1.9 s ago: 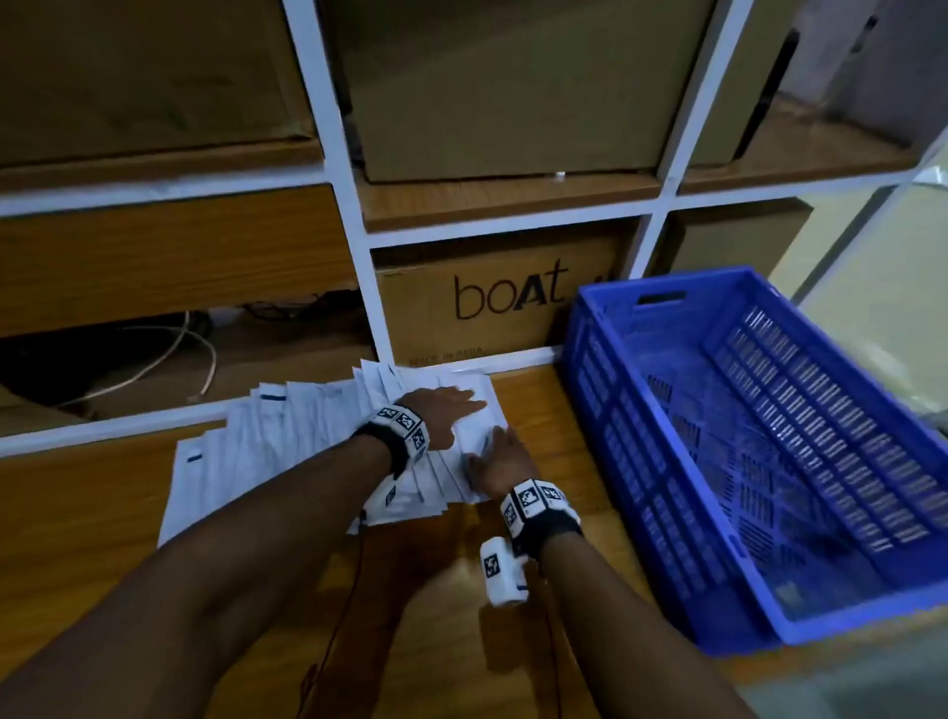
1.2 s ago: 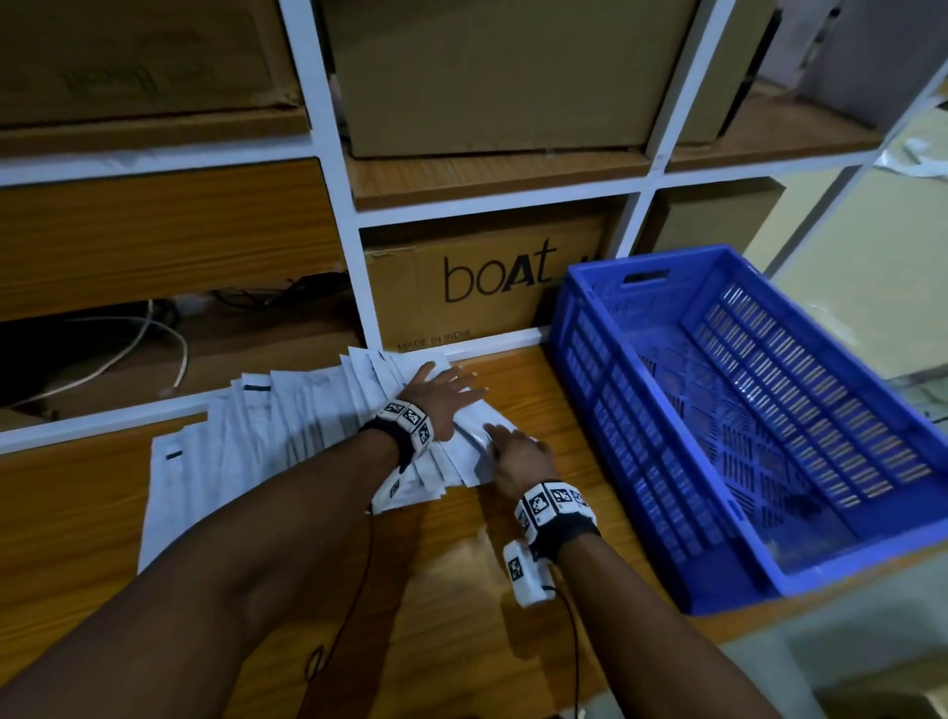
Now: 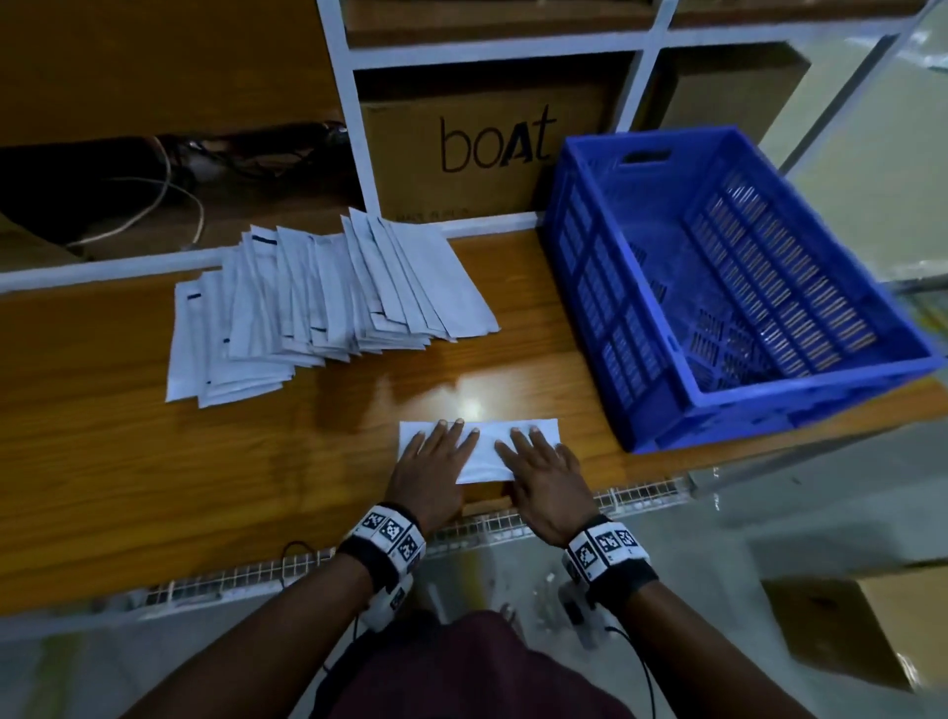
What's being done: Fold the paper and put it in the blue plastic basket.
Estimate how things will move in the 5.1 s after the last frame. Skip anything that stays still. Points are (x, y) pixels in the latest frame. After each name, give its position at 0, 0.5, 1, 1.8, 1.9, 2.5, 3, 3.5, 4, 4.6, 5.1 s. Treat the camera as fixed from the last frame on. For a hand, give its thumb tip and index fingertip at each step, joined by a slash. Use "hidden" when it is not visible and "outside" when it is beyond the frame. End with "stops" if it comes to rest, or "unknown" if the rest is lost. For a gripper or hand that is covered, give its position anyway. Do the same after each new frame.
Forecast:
left hand: (456, 476)/(474, 423) (473, 465)/(459, 429) (467, 471)/(458, 429) (465, 474)/(460, 436) (464, 475)/(458, 438) (463, 481)/(457, 442) (465, 478)/(457, 436) (464, 476)/(456, 436) (454, 460)/(449, 408) (446, 503)/(445, 469) (472, 482)/(462, 440)
right hand: (512, 482)/(501, 439) (482, 467)/(483, 426) (483, 467)/(486, 428) (480, 464)/(479, 425) (472, 470)/(470, 430) (475, 478)/(471, 438) (498, 464)/(499, 427) (495, 465)/(498, 427) (504, 459)/(499, 418) (507, 500)/(497, 463) (482, 482)/(485, 439)

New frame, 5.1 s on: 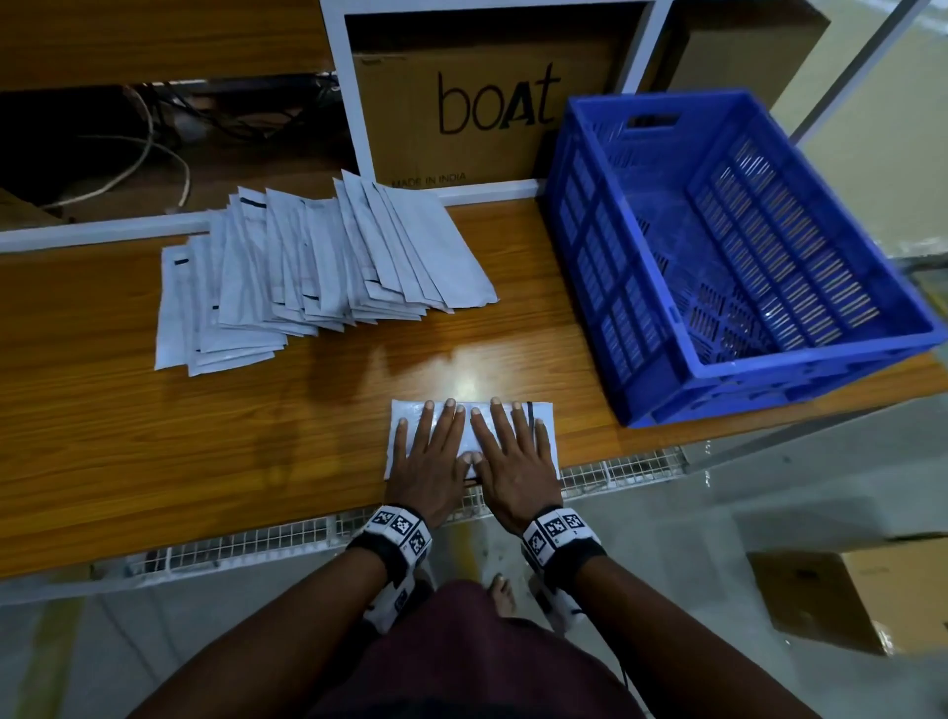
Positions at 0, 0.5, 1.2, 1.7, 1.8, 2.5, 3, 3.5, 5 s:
white paper envelope: (472, 439) (473, 437) (473, 438) (471, 440) (471, 439) (470, 438) (470, 437) (472, 430) (635, 100)
left hand: (467, 453)/(457, 412) (471, 453)/(463, 412) (459, 458)/(455, 413) (455, 458)/(450, 412) (452, 460)/(445, 411) (448, 459)/(446, 413) (453, 463)/(456, 420) (443, 460)/(451, 413) (430, 410)/(415, 391)
right hand: (477, 453)/(480, 410) (479, 453)/(482, 412) (492, 447)/(500, 407) (468, 460)/(469, 418) (468, 461)/(469, 418) (483, 457)/(480, 417) (472, 464)/(478, 417) (471, 455)/(464, 413) (695, 185)/(668, 116)

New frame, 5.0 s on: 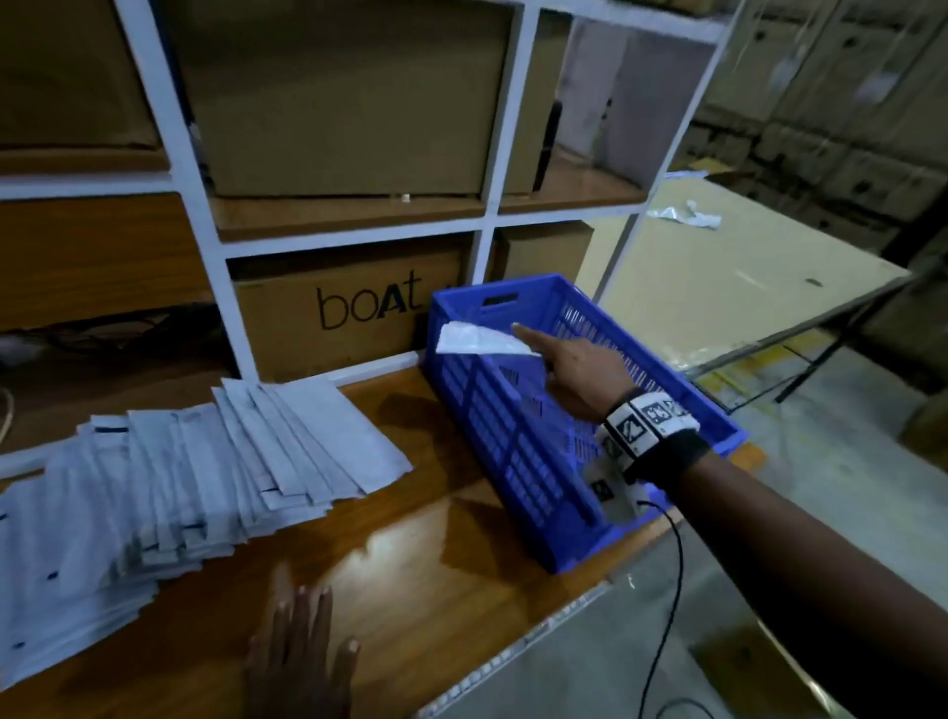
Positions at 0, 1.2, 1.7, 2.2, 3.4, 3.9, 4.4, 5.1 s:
white paper envelope: (504, 345) (589, 381) (589, 382) (588, 382) (600, 384) stops
right hand: (553, 368)/(519, 321) (595, 378)/(598, 370) unknown

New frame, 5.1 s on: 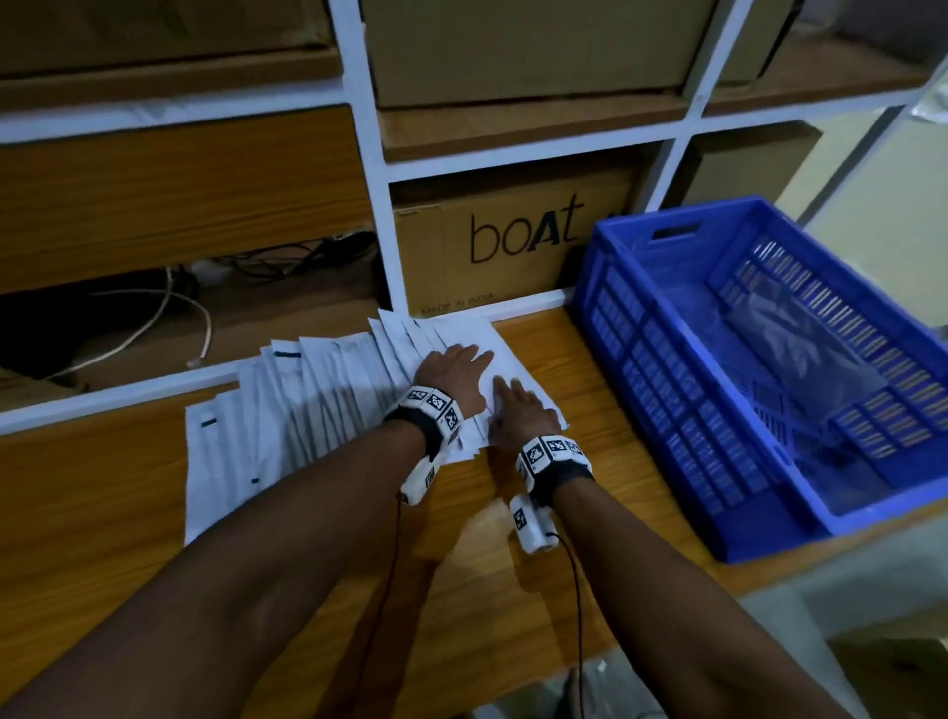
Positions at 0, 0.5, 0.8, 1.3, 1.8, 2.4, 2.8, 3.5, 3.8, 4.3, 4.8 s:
white paper envelope: (501, 377) (496, 389) (541, 412) (550, 535) (544, 578) stops
left hand: (479, 391)/(490, 347) (487, 396)/(503, 363) (513, 421)/(526, 376) (530, 574)/(548, 501) (561, 628)/(534, 557) (536, 606)/(524, 555) (534, 604)/(523, 551) (536, 604)/(514, 546) (539, 606)/(518, 547) (539, 610)/(518, 549) (522, 596)/(504, 546)
right hand: (492, 420)/(498, 378) (519, 432)/(513, 387) (552, 434)/(543, 379) (597, 567)/(566, 521) (555, 612)/(543, 555) (552, 605)/(544, 552) (552, 601)/(543, 549) (555, 611)/(539, 560) (553, 608)/(539, 556) (564, 596)/(555, 545) (558, 596)/(547, 542)

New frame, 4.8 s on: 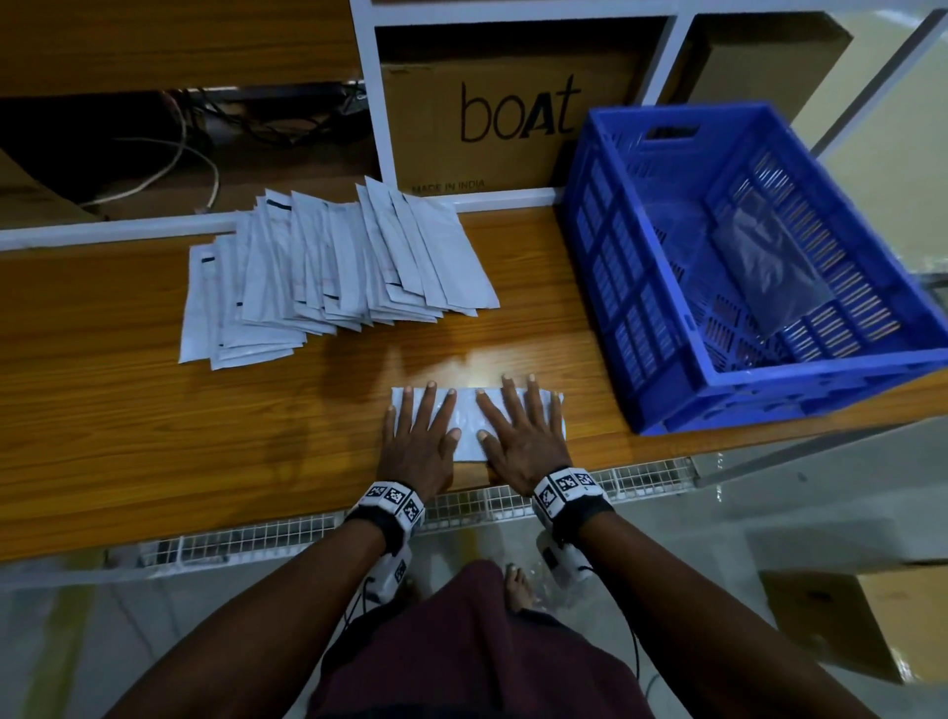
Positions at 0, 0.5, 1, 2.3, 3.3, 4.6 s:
white paper envelope: (477, 424) (476, 424) (477, 418) (490, 409) stops
left hand: (453, 429)/(448, 393) (456, 427)/(449, 388) (442, 405)/(447, 377) (478, 408)/(470, 383) (472, 419)/(459, 378) (470, 418)/(464, 377)
right hand: (482, 431)/(484, 391) (476, 430)/(471, 395) (501, 411)/(495, 379) (488, 421)/(490, 385) (497, 415)/(507, 379) (501, 419)/(506, 383)

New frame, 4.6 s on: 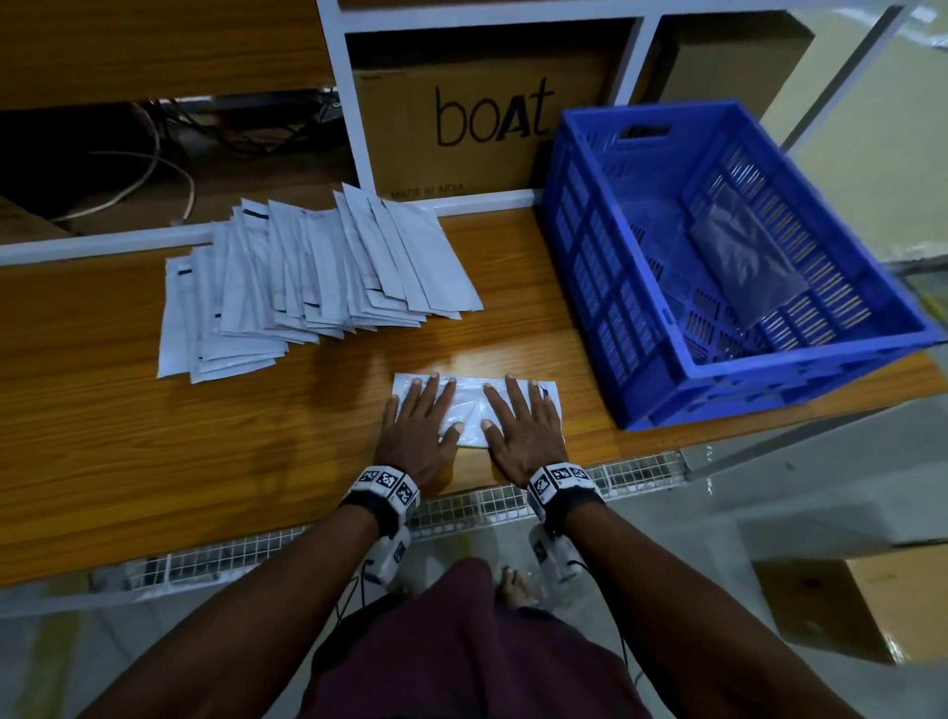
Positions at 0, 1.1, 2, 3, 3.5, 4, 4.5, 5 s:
white paper envelope: (476, 411) (475, 412) (496, 362) (762, 153) (736, 236) (733, 248) (728, 263) (736, 257)
left hand: (456, 421)/(449, 381) (454, 414)/(449, 383) (437, 424)/(411, 384) (440, 423)/(418, 390) (439, 430)/(416, 395) stops
right hand: (488, 420)/(491, 385) (470, 430)/(470, 389) (503, 365)/(479, 347) (769, 193)/(776, 189) (736, 251)/(749, 234) (734, 256)/(737, 188) (723, 287)/(720, 279) (751, 318)/(722, 282)

